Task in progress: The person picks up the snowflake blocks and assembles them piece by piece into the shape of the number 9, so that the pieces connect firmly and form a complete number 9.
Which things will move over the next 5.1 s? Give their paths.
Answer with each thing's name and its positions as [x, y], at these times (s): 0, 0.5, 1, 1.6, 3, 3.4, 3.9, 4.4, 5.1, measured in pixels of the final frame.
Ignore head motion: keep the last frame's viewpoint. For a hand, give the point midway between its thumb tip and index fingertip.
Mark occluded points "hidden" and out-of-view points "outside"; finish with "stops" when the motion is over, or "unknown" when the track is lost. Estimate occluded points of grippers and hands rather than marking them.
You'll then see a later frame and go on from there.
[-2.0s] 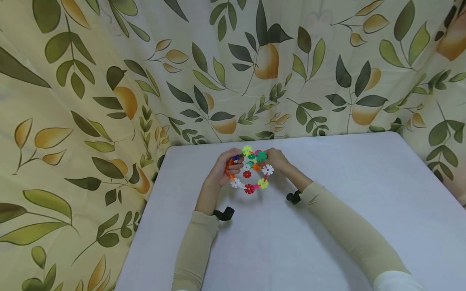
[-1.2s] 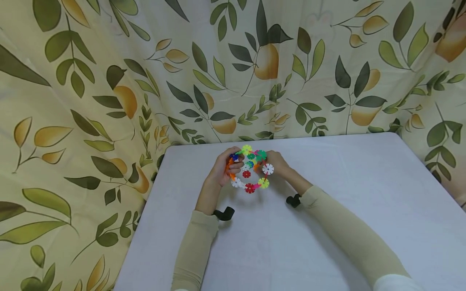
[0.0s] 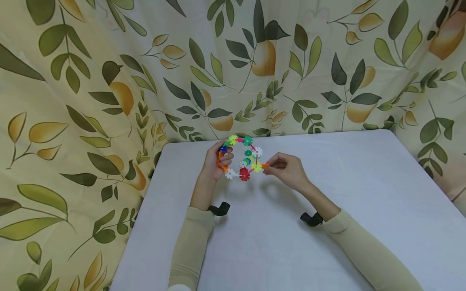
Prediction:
multicolored snowflake block assembly: [242, 158] [242, 157] [246, 154] [247, 150] [258, 145] [256, 143] [250, 140] [241, 140] [234, 140]
left hand: [234, 143] [235, 143] [238, 141] [248, 142] [268, 151] [268, 151] [263, 150] [260, 144] [248, 140]
right hand: [274, 167] [275, 169] [277, 168] [275, 167] [282, 160] [281, 159] [276, 158] [269, 157] [253, 171]

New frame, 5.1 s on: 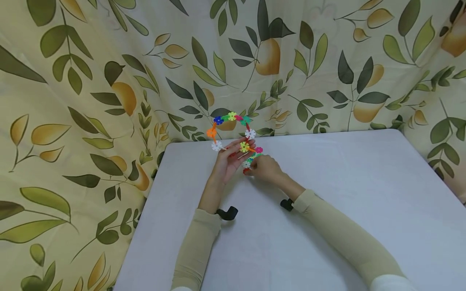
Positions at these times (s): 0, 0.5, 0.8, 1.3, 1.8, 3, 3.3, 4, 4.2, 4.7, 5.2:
right hand: [257, 172] [257, 170] [263, 159] [271, 156] [273, 156] [271, 159] [275, 155] [271, 156] [271, 157] [274, 158] [275, 160]

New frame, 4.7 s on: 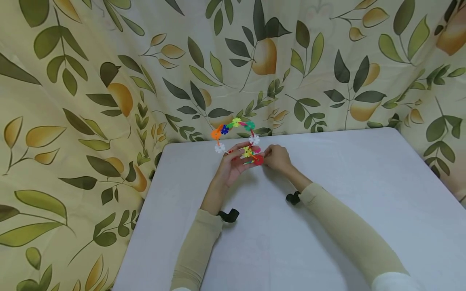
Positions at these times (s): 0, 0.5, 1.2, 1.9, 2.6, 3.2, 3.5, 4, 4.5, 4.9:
multicolored snowflake block assembly: [240, 142] [237, 142] [237, 141] [237, 142] [239, 144] [241, 145] [239, 144] [236, 144] [232, 143] [230, 142]
left hand: [255, 146] [251, 143] [250, 141] [251, 142] [252, 144] [255, 145] [252, 144] [250, 144] [244, 142] [242, 141]
right hand: [272, 157] [272, 159] [270, 165] [271, 166] [270, 166] [273, 165] [270, 164] [265, 167] [261, 167] [251, 161]

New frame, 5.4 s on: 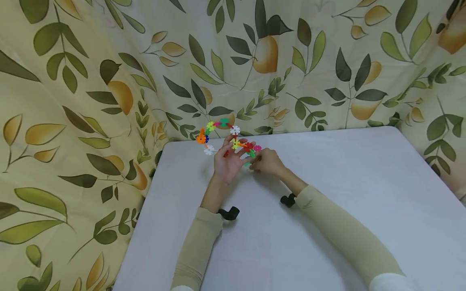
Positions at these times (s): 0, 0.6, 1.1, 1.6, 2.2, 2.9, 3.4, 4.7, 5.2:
left hand: [241, 138] [239, 138] [241, 138] [243, 139] [242, 139] [243, 139] [242, 139] [235, 133] [231, 132]
right hand: [259, 166] [265, 161] [266, 159] [266, 159] [265, 158] [266, 157] [267, 157] [258, 163] [262, 165]

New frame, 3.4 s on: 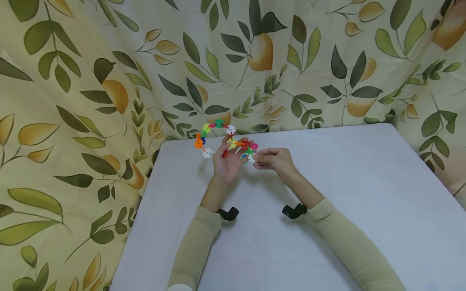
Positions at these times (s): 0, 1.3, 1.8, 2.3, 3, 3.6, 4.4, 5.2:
left hand: [238, 137] [231, 131] [227, 130] [227, 132] [230, 133] [239, 133] stops
right hand: [263, 155] [255, 161] [258, 163] [259, 162] [258, 162] [261, 160] stops

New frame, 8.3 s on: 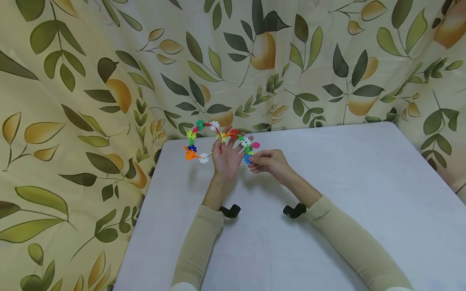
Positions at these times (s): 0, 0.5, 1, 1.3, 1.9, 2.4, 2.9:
left hand: [234, 131] [233, 132] [234, 133] [234, 133] [233, 133] [228, 131] [224, 129]

